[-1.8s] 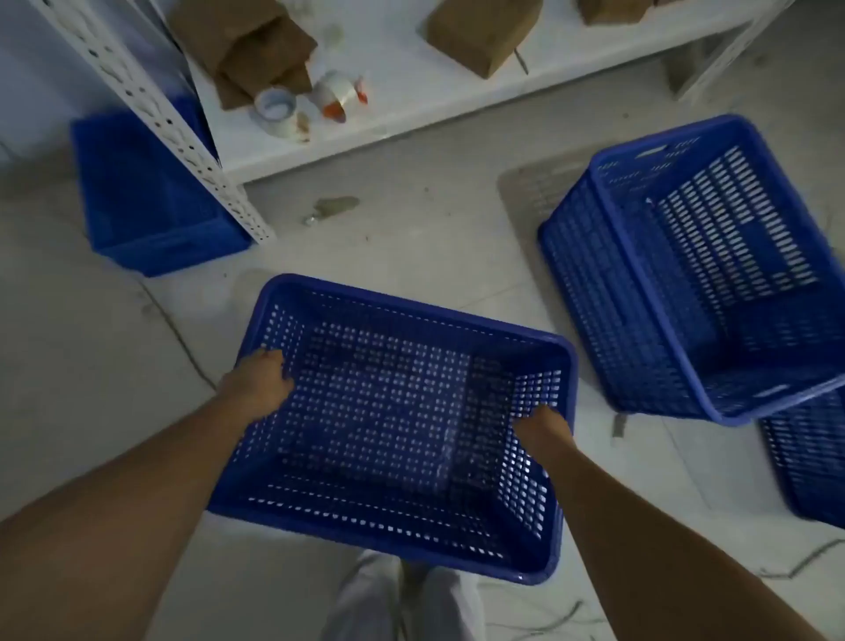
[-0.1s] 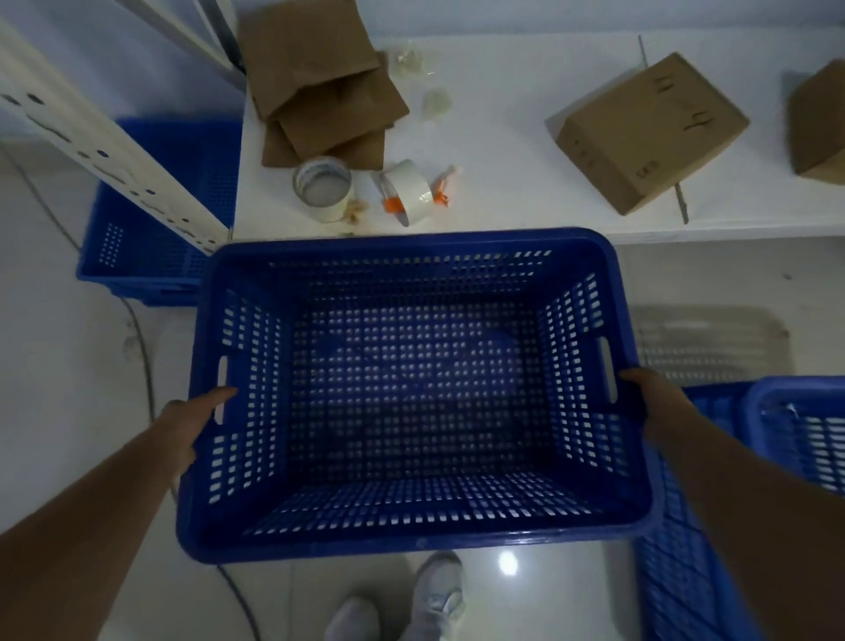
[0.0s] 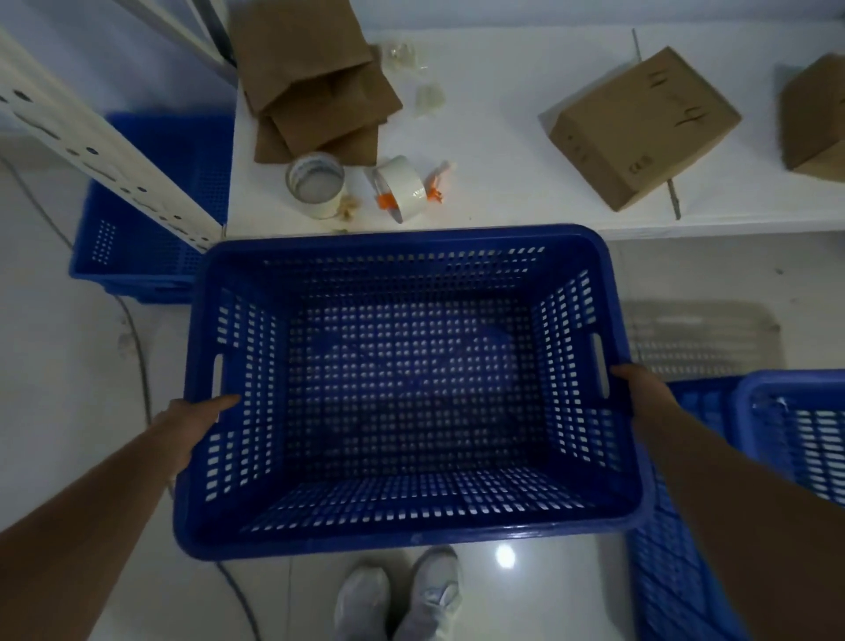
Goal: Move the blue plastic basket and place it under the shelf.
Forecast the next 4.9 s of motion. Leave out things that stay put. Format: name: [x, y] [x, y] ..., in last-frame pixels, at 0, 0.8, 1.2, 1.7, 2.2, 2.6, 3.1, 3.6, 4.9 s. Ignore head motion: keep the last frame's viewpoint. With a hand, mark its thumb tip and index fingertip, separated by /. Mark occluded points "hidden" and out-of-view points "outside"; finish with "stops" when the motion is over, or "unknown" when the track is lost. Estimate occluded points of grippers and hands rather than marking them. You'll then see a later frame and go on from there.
dark blue plastic basket: [412, 391] [429, 353] [429, 353] [429, 353] [429, 353] [429, 353] [429, 353] hidden hidden
blue plastic basket: [746, 502] [746, 502] [710, 520] [664, 492] [672, 539] outside outside [533, 539] [423, 412]
left hand: [246, 400]/[207, 417] [690, 392]/[676, 404] outside [834, 418]/[813, 351] outside outside unknown
right hand: [605, 370]/[604, 376] outside outside outside outside outside unknown

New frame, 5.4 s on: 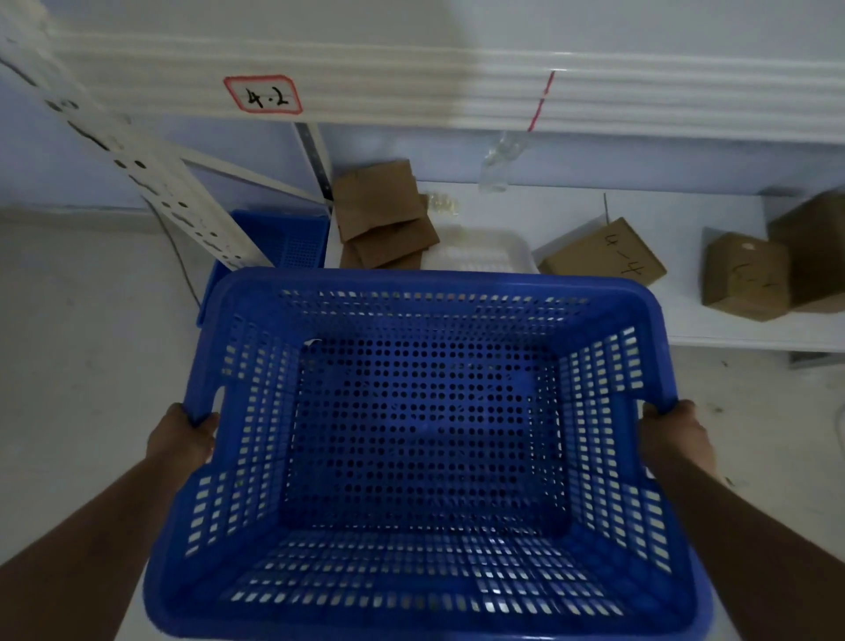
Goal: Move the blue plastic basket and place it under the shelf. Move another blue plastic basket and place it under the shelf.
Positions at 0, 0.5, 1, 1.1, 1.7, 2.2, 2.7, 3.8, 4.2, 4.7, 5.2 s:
blue plastic basket: [429, 456] [430, 449] [436, 444] [436, 448] [464, 570] stops
left hand: [215, 417]/[195, 426] [219, 413]/[198, 426] [218, 408]/[199, 419] [220, 408]/[201, 418] [487, 476]/[470, 483] unknown
right hand: [651, 408]/[668, 419] [647, 403]/[671, 425] [651, 399]/[677, 418] [653, 400]/[678, 416] outside/[753, 622] unknown

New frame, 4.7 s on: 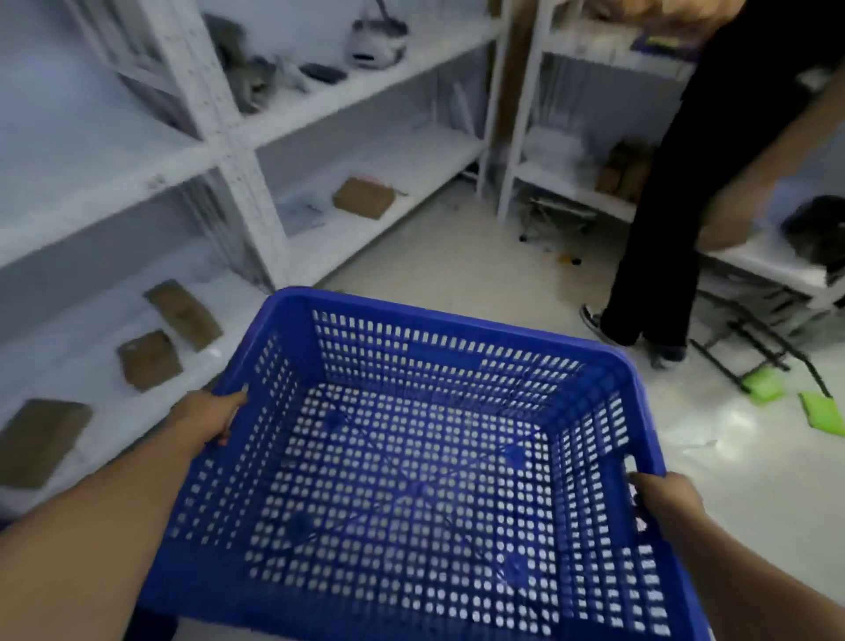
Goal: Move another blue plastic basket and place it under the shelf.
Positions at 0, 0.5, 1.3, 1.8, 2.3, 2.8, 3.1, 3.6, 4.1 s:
blue plastic basket: [422, 476] [76, 506] outside outside outside outside outside outside outside
left hand: [250, 396]/[231, 426] outside unknown
right hand: [626, 484]/[633, 501] [222, 341]/[245, 347] outside outside outside outside outside outside outside

